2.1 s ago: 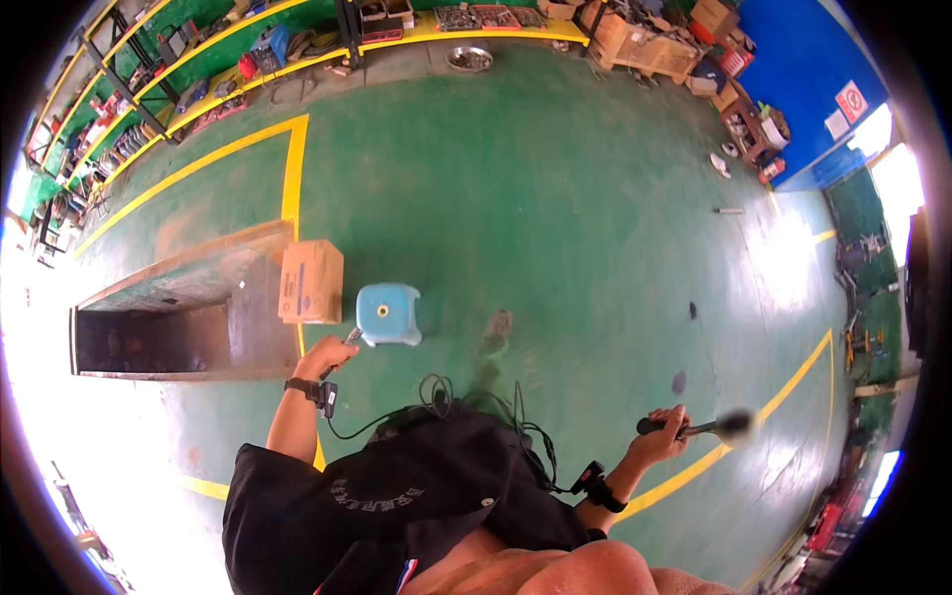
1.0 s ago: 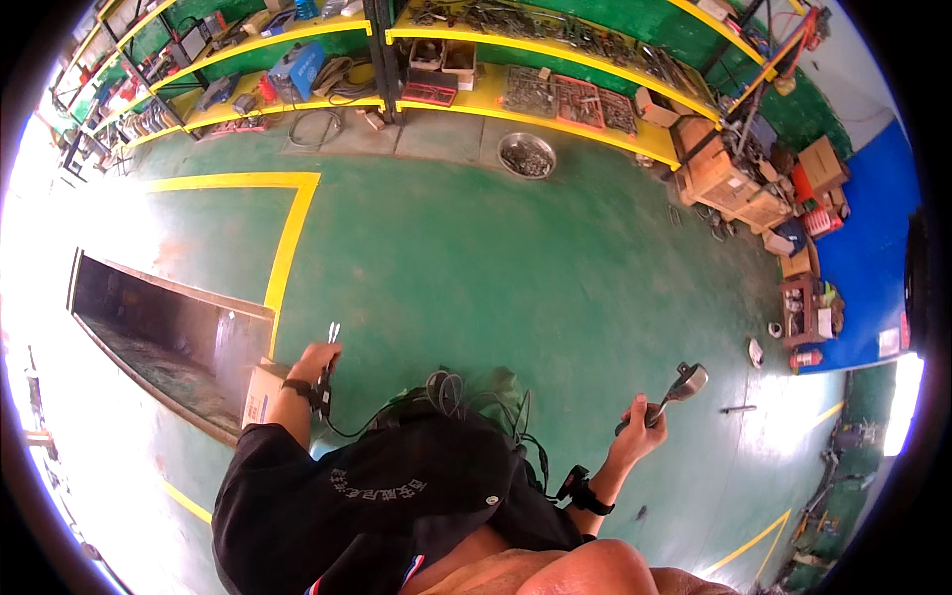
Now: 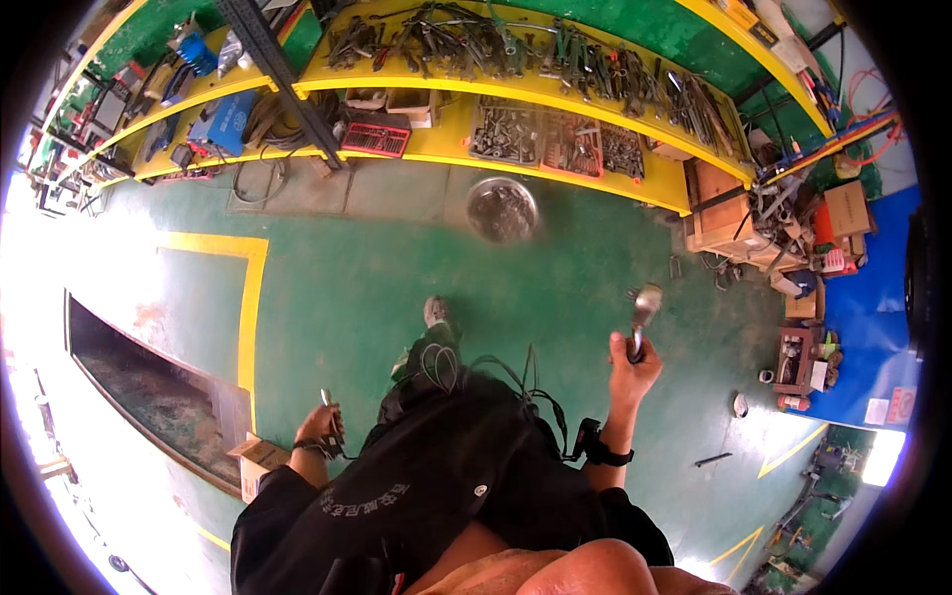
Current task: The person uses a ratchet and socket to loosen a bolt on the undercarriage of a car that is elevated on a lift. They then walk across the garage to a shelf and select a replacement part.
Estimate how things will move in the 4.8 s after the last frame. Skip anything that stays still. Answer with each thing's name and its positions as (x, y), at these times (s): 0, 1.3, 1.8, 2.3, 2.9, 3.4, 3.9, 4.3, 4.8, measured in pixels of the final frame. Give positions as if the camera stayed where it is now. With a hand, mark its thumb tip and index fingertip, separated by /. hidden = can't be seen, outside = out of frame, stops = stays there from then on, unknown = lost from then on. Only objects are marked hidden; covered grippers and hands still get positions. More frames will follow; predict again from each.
ratchet wrench with black grip: (638, 327) (335, 165) (333, 162) (319, 199) (313, 275) (323, 307) (338, 419) (423, 432) (395, 417)
metal socket with extension bar: (329, 409) (317, 147) (317, 156) (321, 191) (322, 274) (310, 307) (322, 414) (410, 415) hidden
left hand: (338, 401)/(339, 413) (312, 145)/(330, 148) (318, 151)/(339, 161) (298, 188)/(334, 191) (299, 268)/(322, 258) (297, 302)/(308, 287) (323, 406)/(329, 406) (402, 419)/(406, 414) (405, 407)/(407, 409)
right hand: (617, 331)/(622, 351) (465, 102)/(464, 102) (384, 192)/(389, 189) (372, 230)/(375, 217) (370, 266)/(370, 251) (370, 286)/(352, 267) (459, 98)/(457, 100) (514, 106)/(512, 110) (544, 115)/(541, 118)

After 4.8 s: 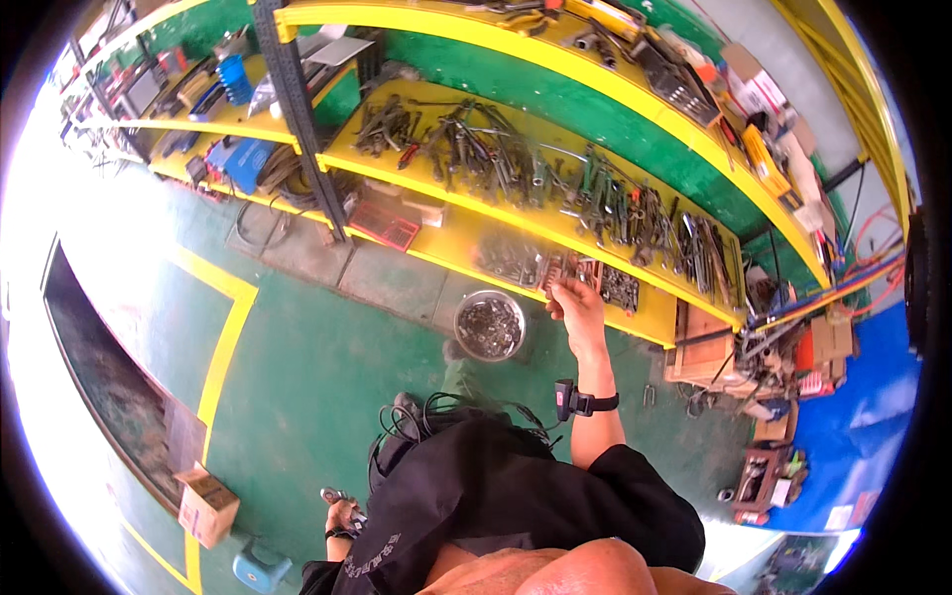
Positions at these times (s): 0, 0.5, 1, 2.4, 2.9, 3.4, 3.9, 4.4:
ratchet wrench with black grip: (344, 507) (323, 468) (339, 465) (337, 486) (343, 493) (355, 508) (365, 534) (371, 566)
left hand: (355, 501)/(356, 503) (342, 470)/(338, 478) (350, 462)/(353, 477) (348, 488)/(343, 501) (351, 495)/(348, 508) (365, 502)/(367, 511) (370, 528)/(377, 535) (372, 558)/(382, 564)
right hand: (559, 286)/(555, 286) (614, 326)/(609, 327) (660, 378)/(656, 378) (668, 405)/(665, 404) (667, 400)/(664, 400) (663, 392)/(660, 392) (653, 381)/(650, 382) (644, 360)/(640, 364)

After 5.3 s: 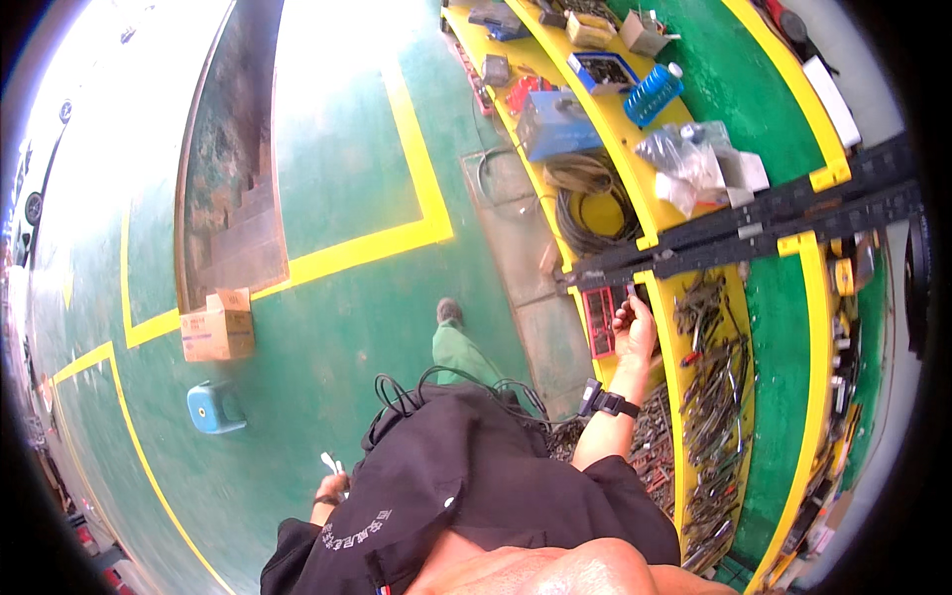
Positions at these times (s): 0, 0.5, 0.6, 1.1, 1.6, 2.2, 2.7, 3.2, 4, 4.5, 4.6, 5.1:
ratchet wrench with black grip: (338, 473) (342, 386) (334, 366) (266, 212) (302, 161) (297, 105) (283, 93) (285, 66) (277, 52) (262, 21) (265, 18) (283, 5)
metal socket with extension bar: hidden hidden hidden (268, 195) (305, 157) (295, 102) (282, 90) (284, 66) (279, 51) (266, 18) (270, 16) hidden
left hand: (341, 470)/(346, 478) (344, 379)/(354, 391) (333, 357)/(342, 369) (267, 194)/(273, 208) (303, 151)/(308, 164) (291, 101)/(299, 103) (280, 89)/(286, 93) (279, 65)/(288, 66) (277, 51)/(283, 51) (265, 17)/(269, 20) (270, 15)/(273, 18) (289, 4)/(290, 7)
right hand: (635, 297)/(631, 299) (571, 111)/(568, 113) (564, 100)/(562, 102) (512, 24)/(511, 28) outside outside outside outside outside outside outside outside

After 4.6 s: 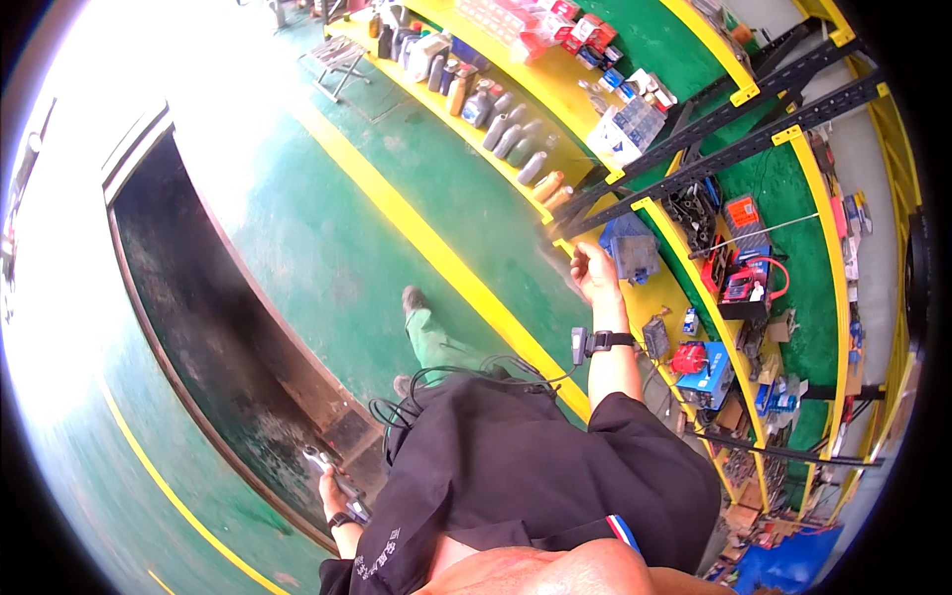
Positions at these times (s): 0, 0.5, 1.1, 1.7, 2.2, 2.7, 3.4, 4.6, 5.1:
ratchet wrench with black grip: (336, 479) (332, 438) (284, 367) (234, 275) (274, 123) (379, 63) (478, 77) (349, 71) (349, 79)
metal socket with extension bar: (327, 463) hidden hidden hidden (283, 119) (269, 135) (252, 158) (330, 98) (314, 87)
left hand: (328, 463)/(336, 461) (338, 427)/(346, 432) (284, 351)/(292, 358) (233, 260)/(239, 266) (279, 117)/(284, 124) (373, 77)/(376, 64) (255, 152)/(257, 167) (336, 94)/(338, 104) (318, 85)/(315, 97)
right hand: (582, 242)/(579, 246) (552, 184)/(552, 188) (522, 141)/(519, 145) (548, 158)/(544, 160) (479, 76)/(475, 82) (378, 48)/(370, 59) (463, 44)/(467, 52) (326, 75)/(341, 66) (325, 81)/(355, 80)

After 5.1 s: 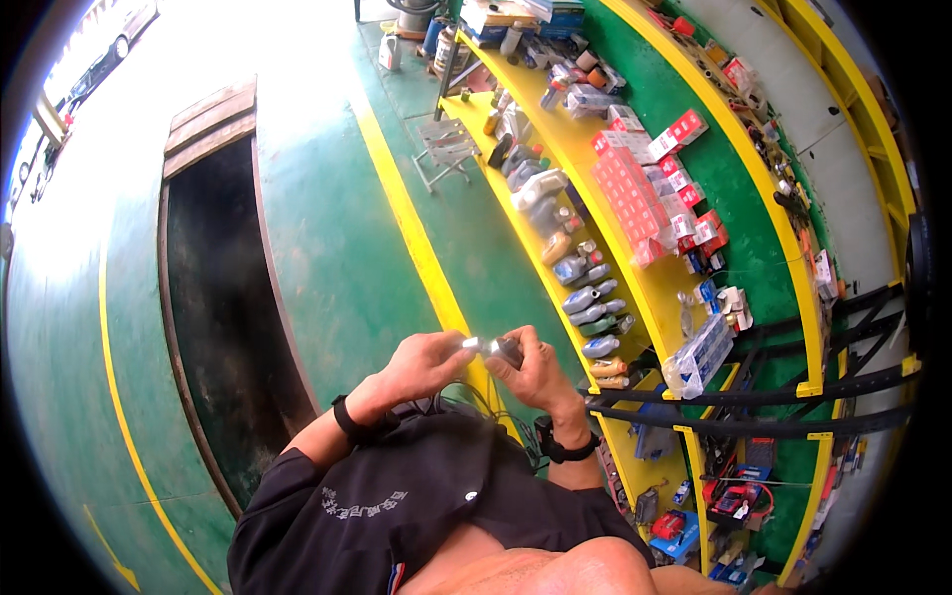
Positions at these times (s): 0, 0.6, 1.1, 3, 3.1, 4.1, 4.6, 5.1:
ratchet wrench with black grip: (509, 357) (528, 413) (585, 522) outside outside outside outside outside
metal socket with extension bar: (466, 345) (477, 401) (559, 498) outside outside outside outside outside
left hand: (473, 353)/(462, 353) (482, 410)/(470, 405) (559, 506)/(555, 495) outside outside outside outside outside
right hand: (487, 363)/(509, 343) (509, 415)/(529, 411) (597, 516)/(577, 495) outside outside outside outside outside

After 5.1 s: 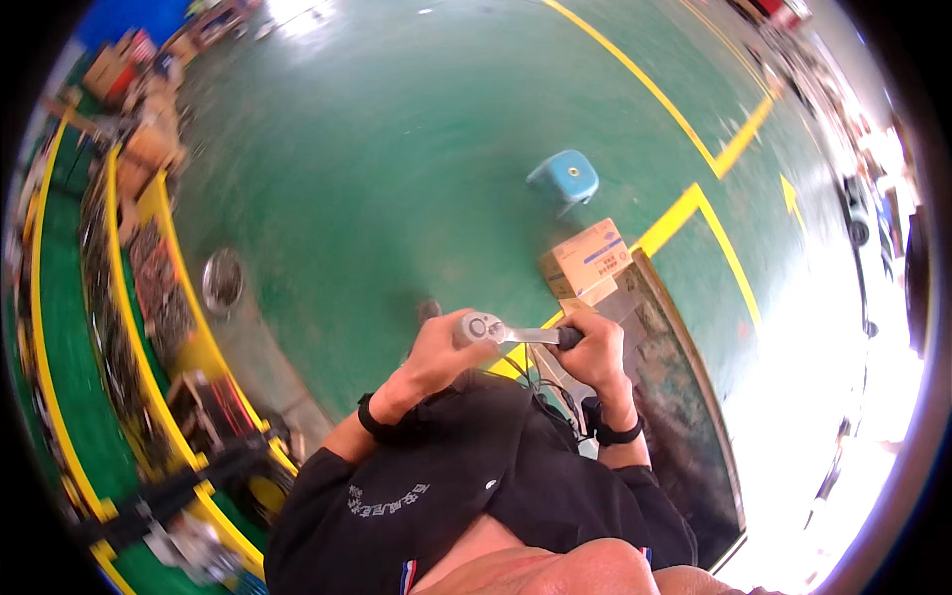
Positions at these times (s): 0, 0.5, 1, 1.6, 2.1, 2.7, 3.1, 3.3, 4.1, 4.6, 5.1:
ratchet wrench with black grip: (524, 335) (542, 144) (519, 32) (535, 18) (585, 24) (634, 31) (670, 36) (672, 37) (708, 40) hidden hidden
metal socket with extension bar: (463, 336) (479, 119) (485, 33) (524, 18) (575, 19) (635, 26) (665, 32) (674, 33) (704, 36) hidden hidden
left hand: (495, 347)/(493, 335) (514, 115)/(514, 135) (498, 15)/(497, 27) (541, 16)/(537, 22) (586, 20)/(582, 23) (638, 30)/(633, 30) (672, 34)/(668, 35) (675, 37)/(673, 38) (709, 40)/(706, 39) (716, 44)/(714, 42) (725, 47)/(724, 46)
right hand: (550, 339)/(566, 333) (564, 167)/(572, 167) (613, 47)/(620, 49) (686, 60)/(688, 66) (723, 59)/(724, 64) (753, 72)/(753, 76) (767, 83)/(766, 86) (776, 84)/(776, 87) (786, 76)/(785, 79) (794, 82)/(793, 84) (789, 72)/(789, 74)

